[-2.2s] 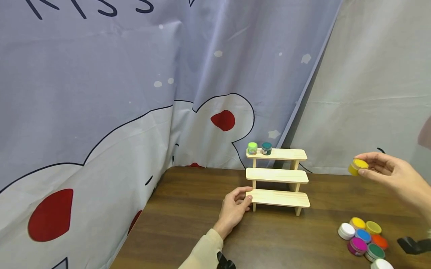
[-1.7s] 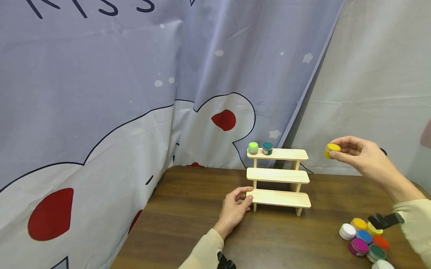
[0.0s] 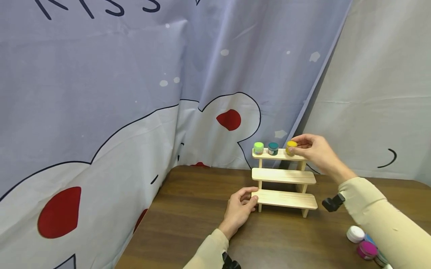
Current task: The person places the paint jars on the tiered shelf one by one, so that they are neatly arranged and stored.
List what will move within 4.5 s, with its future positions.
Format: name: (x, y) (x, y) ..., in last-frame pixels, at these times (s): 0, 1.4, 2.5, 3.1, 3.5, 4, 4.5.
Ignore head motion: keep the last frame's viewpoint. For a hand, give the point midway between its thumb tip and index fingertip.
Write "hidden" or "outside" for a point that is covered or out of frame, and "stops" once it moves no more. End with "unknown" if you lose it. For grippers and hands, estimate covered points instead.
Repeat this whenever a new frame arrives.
right hand: (286, 146) (285, 148) (286, 144) (303, 124) (326, 122) (374, 132) (411, 171)

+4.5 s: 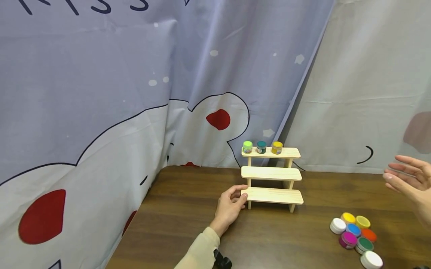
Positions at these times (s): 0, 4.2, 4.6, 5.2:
white paint jar: (371, 261) hidden (388, 219) (382, 183)

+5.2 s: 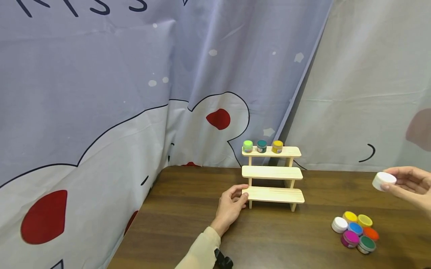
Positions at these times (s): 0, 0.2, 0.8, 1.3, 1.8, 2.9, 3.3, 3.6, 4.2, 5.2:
white paint jar: (384, 182) (379, 174) (362, 153) (343, 139) (326, 131) (297, 139) (293, 144) stops
right hand: (379, 178) (375, 171) (358, 153) (338, 138) (320, 131) (292, 136) (288, 142) (287, 145) stops

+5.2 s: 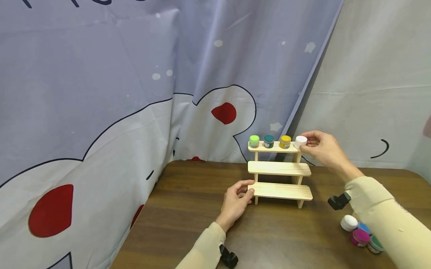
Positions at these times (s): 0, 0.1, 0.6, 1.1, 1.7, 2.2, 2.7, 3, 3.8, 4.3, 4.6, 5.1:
right hand: (296, 142) (297, 142) (300, 130) (312, 121) (336, 120) (363, 125) (396, 139) (405, 151) (401, 186) (392, 206) (390, 213) (386, 220)

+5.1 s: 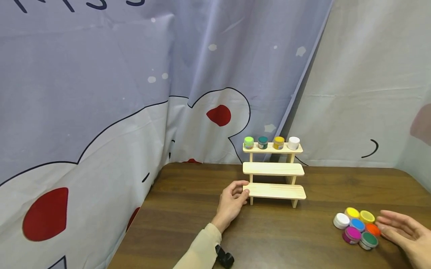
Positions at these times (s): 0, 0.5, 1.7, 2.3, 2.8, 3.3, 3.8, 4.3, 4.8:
orange-red paint jar: (372, 231) (372, 231) (373, 231) (372, 230) (372, 230) (375, 230) (383, 224) (381, 198) (363, 179)
right hand: (376, 217) (372, 220) (367, 225) (366, 225) (366, 226) (368, 226) (377, 219) (375, 195) (357, 178)

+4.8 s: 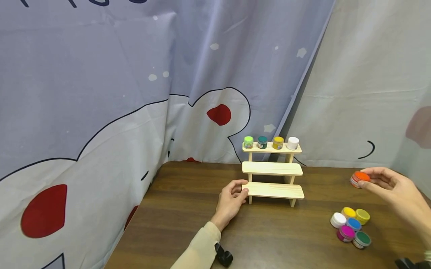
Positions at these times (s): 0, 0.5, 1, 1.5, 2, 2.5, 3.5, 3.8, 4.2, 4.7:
orange-red paint jar: (360, 179) (344, 167) (320, 157) (299, 151) (279, 150) (265, 154) (251, 162) stops
right hand: (354, 178) (338, 166) (315, 156) (293, 150) (275, 149) (261, 153) (247, 161) stops

